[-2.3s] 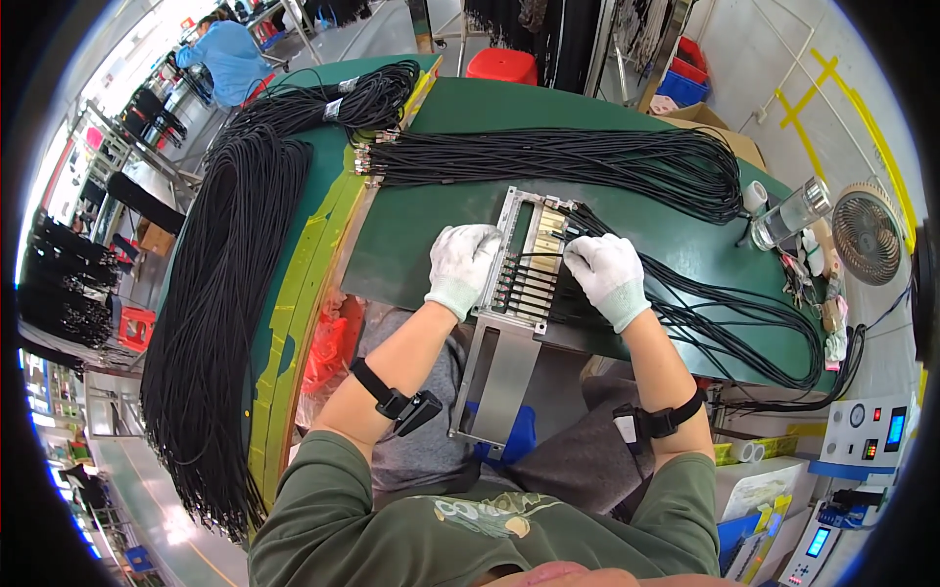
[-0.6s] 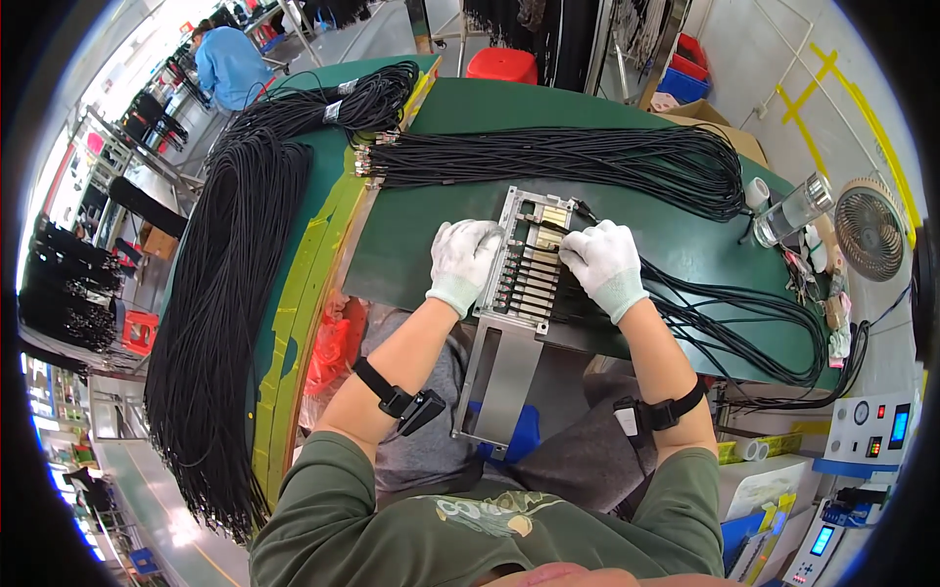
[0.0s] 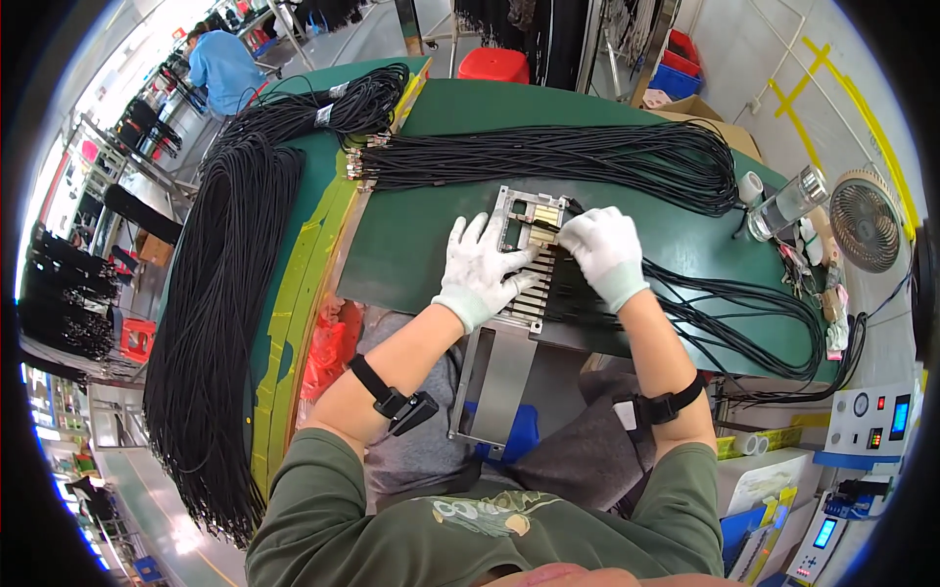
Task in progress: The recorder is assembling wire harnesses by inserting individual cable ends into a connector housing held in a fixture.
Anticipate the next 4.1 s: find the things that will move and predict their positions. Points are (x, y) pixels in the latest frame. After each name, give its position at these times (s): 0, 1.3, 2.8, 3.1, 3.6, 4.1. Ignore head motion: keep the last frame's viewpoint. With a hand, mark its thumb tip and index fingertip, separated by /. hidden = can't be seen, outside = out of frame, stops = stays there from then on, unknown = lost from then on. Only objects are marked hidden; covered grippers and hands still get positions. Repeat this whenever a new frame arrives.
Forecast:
left hand: (528, 273)/(531, 250) (489, 228)/(483, 223) (512, 234)/(504, 231) (498, 227)/(494, 226) (491, 223)/(488, 220) (532, 253)/(534, 238)

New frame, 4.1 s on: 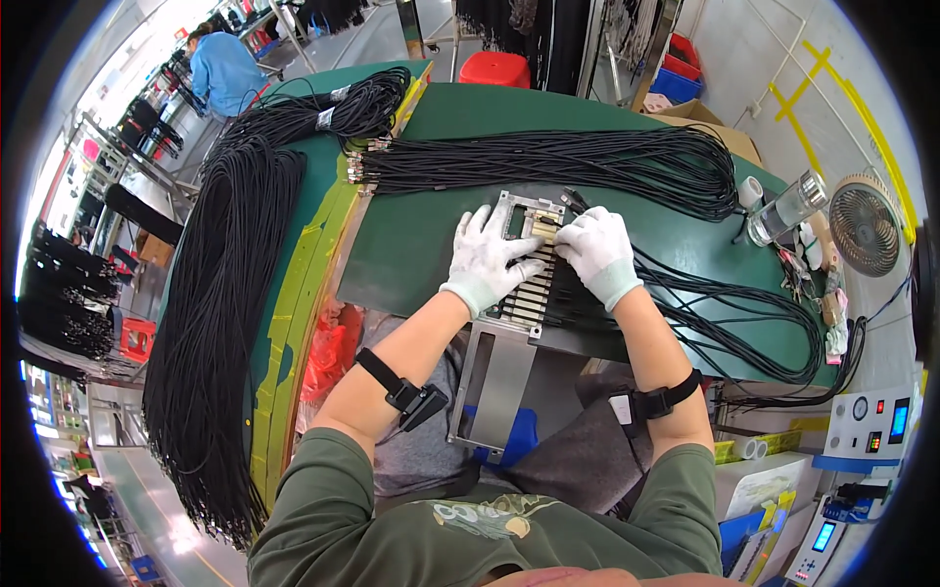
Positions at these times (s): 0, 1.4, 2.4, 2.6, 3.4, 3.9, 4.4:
left hand: (532, 257)/(534, 242) (508, 229)/(498, 221) (519, 235)/(519, 226) (536, 253)/(537, 233) (517, 226)/(511, 218) (499, 218)/(495, 213) (535, 242)/(536, 223)

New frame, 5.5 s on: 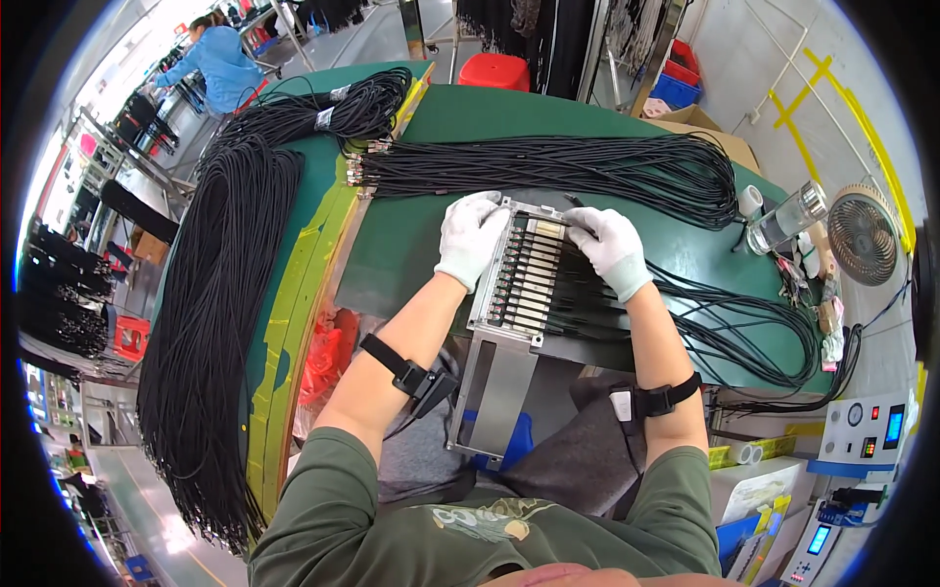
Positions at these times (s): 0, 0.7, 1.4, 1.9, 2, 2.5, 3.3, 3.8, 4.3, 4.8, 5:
metal cable fixture with hinged lid: (523, 273) (521, 274) (515, 271) (533, 282) (533, 282) (520, 273) (522, 270) (521, 266) (522, 273) (544, 267) (530, 266)
left hand: (503, 212)/(499, 206) (501, 217)/(498, 209) (533, 239)/(531, 223) (545, 220)/(540, 213) (538, 216)/(534, 212) (506, 207)/(501, 208) (504, 212)/(500, 208) (471, 284)/(472, 264) (477, 282)/(478, 268) (501, 297)/(496, 279) (499, 300)/(492, 275)
right hand: (566, 230)/(567, 223) (570, 229)/(573, 223) (590, 212)/(594, 207) (555, 231)/(558, 216) (566, 230)/(567, 214) (567, 219)/(569, 215) (569, 233)/(559, 219) (552, 320)/(519, 303) (541, 338)/(528, 304) (540, 283)/(553, 237) (528, 248)/(551, 207)

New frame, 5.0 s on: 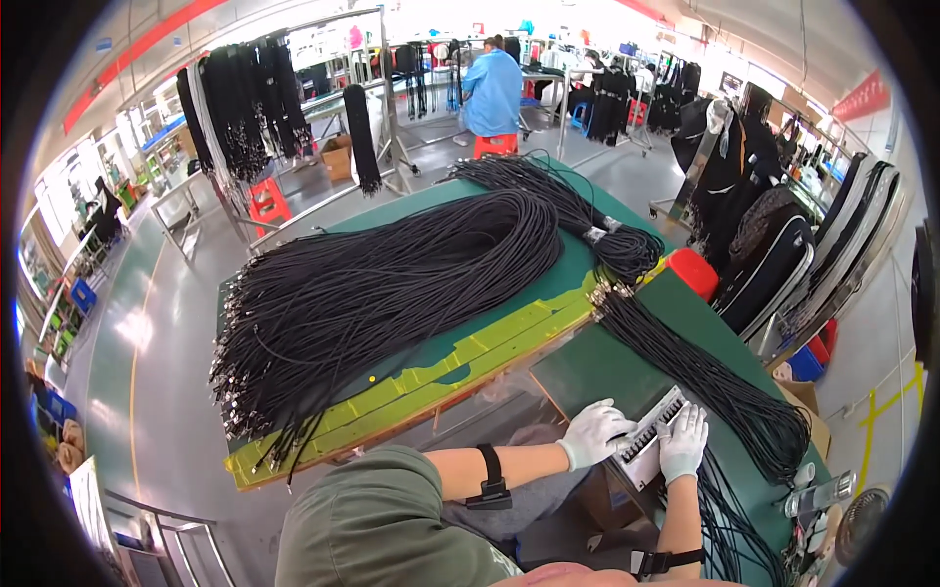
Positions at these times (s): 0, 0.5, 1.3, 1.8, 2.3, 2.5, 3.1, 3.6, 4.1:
left hand: (627, 444)/(634, 426) (625, 465)/(636, 424) (616, 477)/(637, 428) (617, 477)/(636, 431) (621, 473)/(638, 428) (622, 476)/(640, 430) (626, 474)/(644, 424) (630, 475)/(644, 429) (621, 473)/(636, 426)

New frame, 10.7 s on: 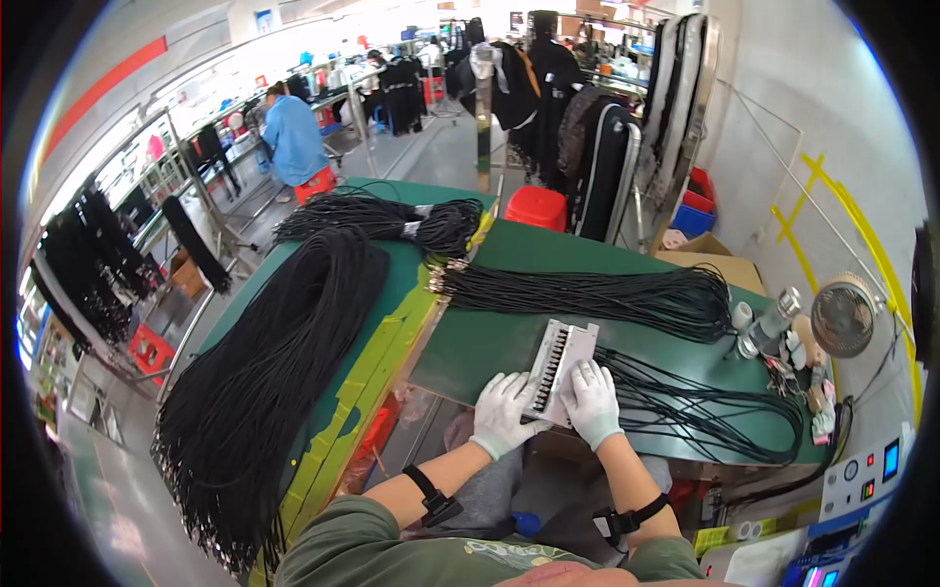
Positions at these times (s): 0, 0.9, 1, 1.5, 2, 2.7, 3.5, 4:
left hand: (551, 423)/(532, 378) (551, 422)/(537, 376) (552, 422)/(537, 376) (550, 422)/(536, 378) (549, 420)/(534, 375) (532, 417)/(517, 377) (515, 405)/(511, 376) (572, 478)/(577, 466)
right hand: (562, 394)/(574, 366) (571, 393)/(582, 366) (571, 392)/(582, 365) (570, 393)/(582, 364) (568, 391)/(579, 361) (619, 411)/(637, 385) outside unknown

